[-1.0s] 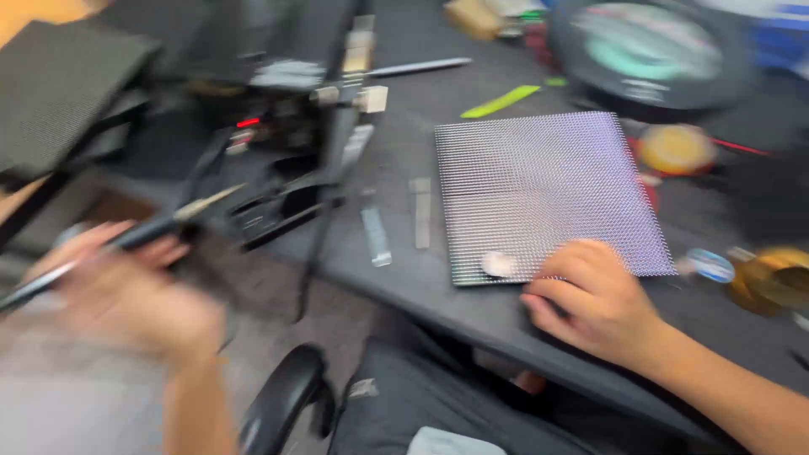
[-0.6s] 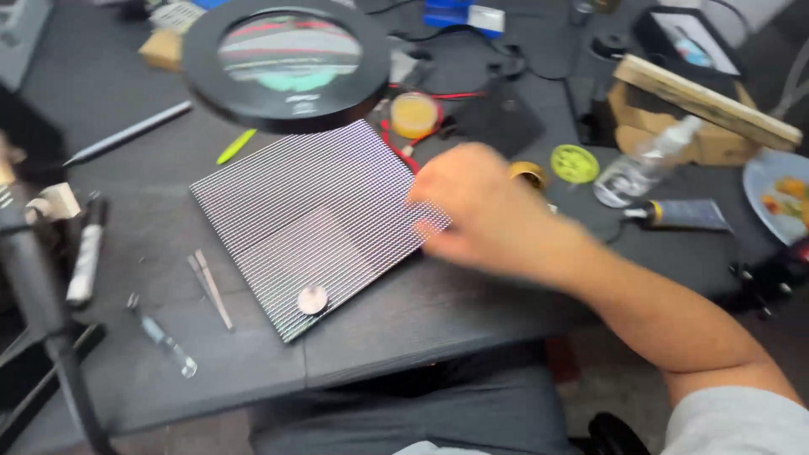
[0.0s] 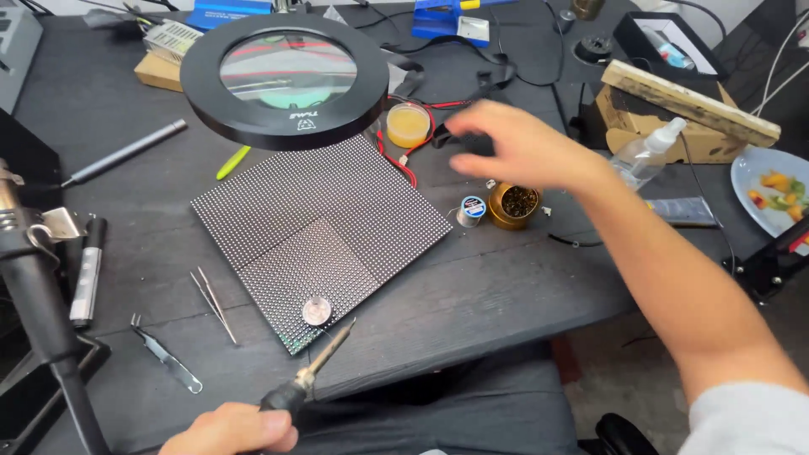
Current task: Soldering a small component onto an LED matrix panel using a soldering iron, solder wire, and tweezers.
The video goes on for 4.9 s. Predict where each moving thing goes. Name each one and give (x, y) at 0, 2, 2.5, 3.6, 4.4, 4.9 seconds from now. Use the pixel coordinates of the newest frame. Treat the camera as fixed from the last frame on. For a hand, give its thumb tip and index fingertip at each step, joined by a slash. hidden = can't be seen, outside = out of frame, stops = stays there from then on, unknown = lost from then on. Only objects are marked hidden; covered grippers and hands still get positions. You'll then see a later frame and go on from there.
black soldering iron: (286, 399) (351, 374) (391, 378) (428, 421) (418, 391) (390, 425)
small tub of yellow flux: (407, 124) (566, 201) hidden (554, 212) stops
gold tip cleaner with brass wool: (514, 203) (514, 203) (533, 229) (470, 336) (479, 323) (473, 321)
left hand: outside/(290, 418) (338, 418)/(351, 379) (354, 415)/(392, 381) (442, 425)/(449, 425) (403, 442)/(418, 436) (393, 441)/(402, 427)
right hand: (457, 169)/(446, 133) (562, 223)/(578, 179) (511, 255)/(526, 195) (453, 370)/(453, 303) (451, 347)/(458, 290) (441, 347)/(454, 287)

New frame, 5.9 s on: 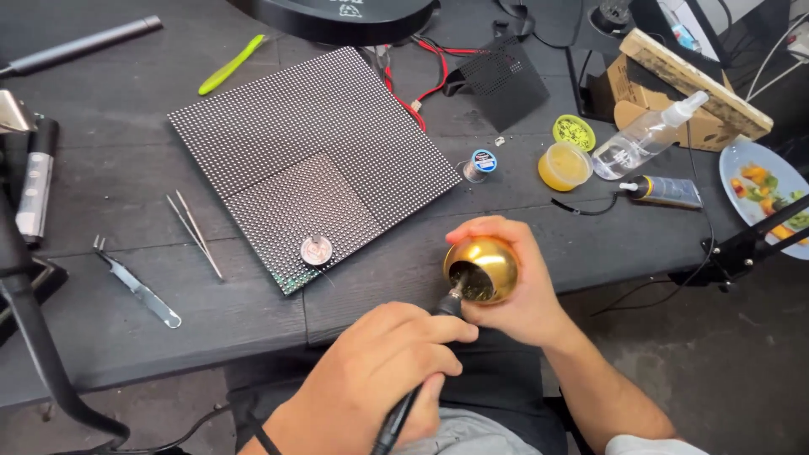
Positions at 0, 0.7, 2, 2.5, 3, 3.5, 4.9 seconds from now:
black soldering iron: (417, 379) (400, 358) (316, 329) (231, 291) (184, 254) (177, 298) (180, 291)
gold tip cleaner with brass wool: (480, 270) (474, 270) (526, 223) (534, 148) (513, 142) hidden (510, 154)
blue solder wire spool: (480, 166) (480, 166) (480, 166) (480, 166) (480, 166) (479, 167) (391, 311)
left hand: (434, 366)/(451, 373) (429, 341)/(445, 339) (284, 343)/(317, 353) (231, 292)/(205, 270) (155, 252)/(131, 224) (145, 288)/(155, 284) (153, 290)/(188, 295)
right hand: (462, 296)/(474, 234) (448, 307)/(470, 234) (491, 253)/(531, 188) (517, 178)/(535, 117) (498, 173)/(505, 119) (465, 173)/(463, 158) (381, 310)/(359, 290)

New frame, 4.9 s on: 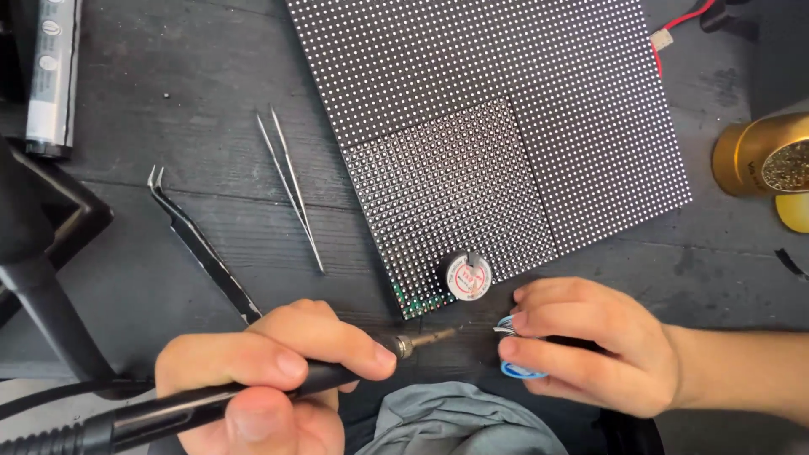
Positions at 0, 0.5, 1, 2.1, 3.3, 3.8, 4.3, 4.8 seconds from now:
black soldering iron: (284, 383) (277, 369) (232, 415) (248, 439) (259, 421) stops
blue solder wire spool: (521, 351) (509, 346) (704, 385) hidden (511, 360) stops
left hand: (241, 400)/(292, 372) (256, 369)/(286, 354) (241, 402)/(264, 387) (250, 429)/(276, 404) (265, 413)/(282, 389) (261, 418)/(288, 392) (258, 424)/(287, 390) (257, 425)/(288, 389)
right hand: (534, 380)/(512, 346) (525, 371)/(504, 340) (649, 396)/(630, 379) unknown

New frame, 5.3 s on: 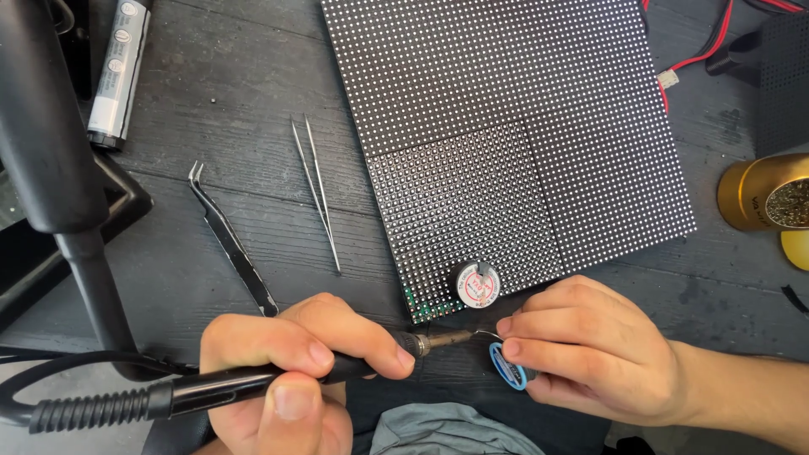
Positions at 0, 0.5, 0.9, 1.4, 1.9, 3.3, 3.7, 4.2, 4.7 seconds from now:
blue solder wire spool: (509, 364) (537, 366) stops
right hand: (527, 377)/(513, 352) (529, 375)/(531, 342) (530, 376)/(530, 344) (525, 374)/(528, 348) (524, 371)/(543, 355) (528, 368)/(540, 361) stops

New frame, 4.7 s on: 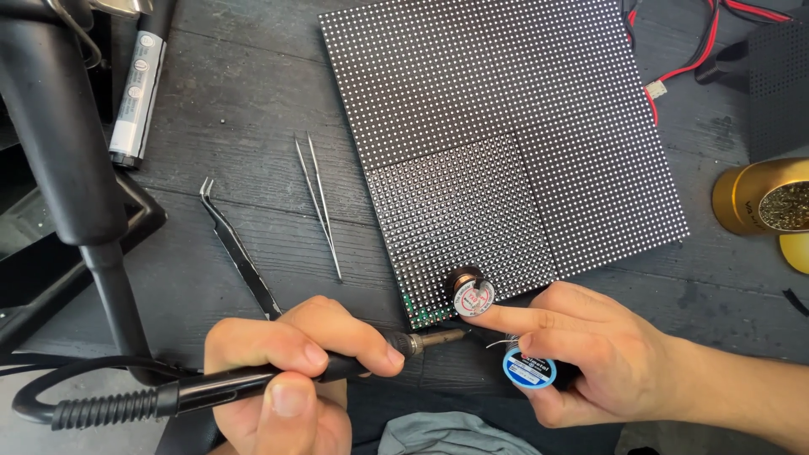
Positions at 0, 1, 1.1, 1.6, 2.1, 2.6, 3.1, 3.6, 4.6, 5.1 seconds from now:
black soldering iron: (286, 375) (265, 375) (267, 372) (274, 364) stops
blue solder wire spool: (530, 365) (534, 366) (534, 369) (515, 361) (512, 359) (511, 358) (534, 365) (523, 377) (528, 371) (528, 371)
left hand: (290, 376)/(312, 359) (262, 355)/(284, 338) (266, 350)/(281, 327) (279, 346)/(289, 322) stops
right hand: (523, 371)/(539, 365) (526, 376)/(540, 365) (529, 379)/(536, 358) (513, 371)/(517, 342) (512, 364)/(512, 339) (513, 366)/(509, 339) (523, 375)/(540, 360) (517, 386)/(518, 367) (527, 420)/(514, 360) (531, 415)/(514, 359)

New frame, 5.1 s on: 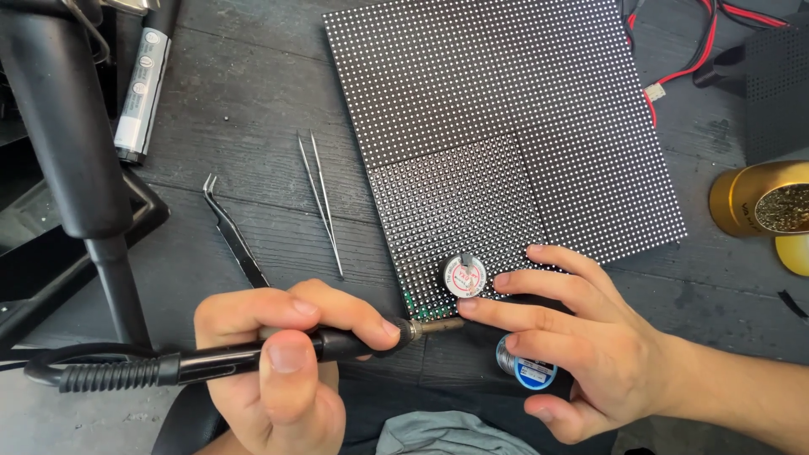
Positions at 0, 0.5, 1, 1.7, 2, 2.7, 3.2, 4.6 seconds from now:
black soldering iron: (282, 353) (282, 354) (282, 355) (287, 351) (287, 351) (285, 352) (284, 354) (297, 380)
left hand: (284, 337)/(298, 313) (283, 339)/(297, 315) (281, 340)/(296, 316) (286, 336)/(298, 317) (286, 339)/(300, 316) (282, 338)/(298, 313) (279, 343)/(300, 319) (283, 374)/(299, 335)
right hand: (533, 408)/(516, 353) (533, 397)/(515, 352) (547, 406)/(511, 350) (557, 415)/(512, 346) (557, 415)/(511, 346) (555, 413)/(511, 346) (554, 413)/(513, 346) (661, 358)/(628, 339)

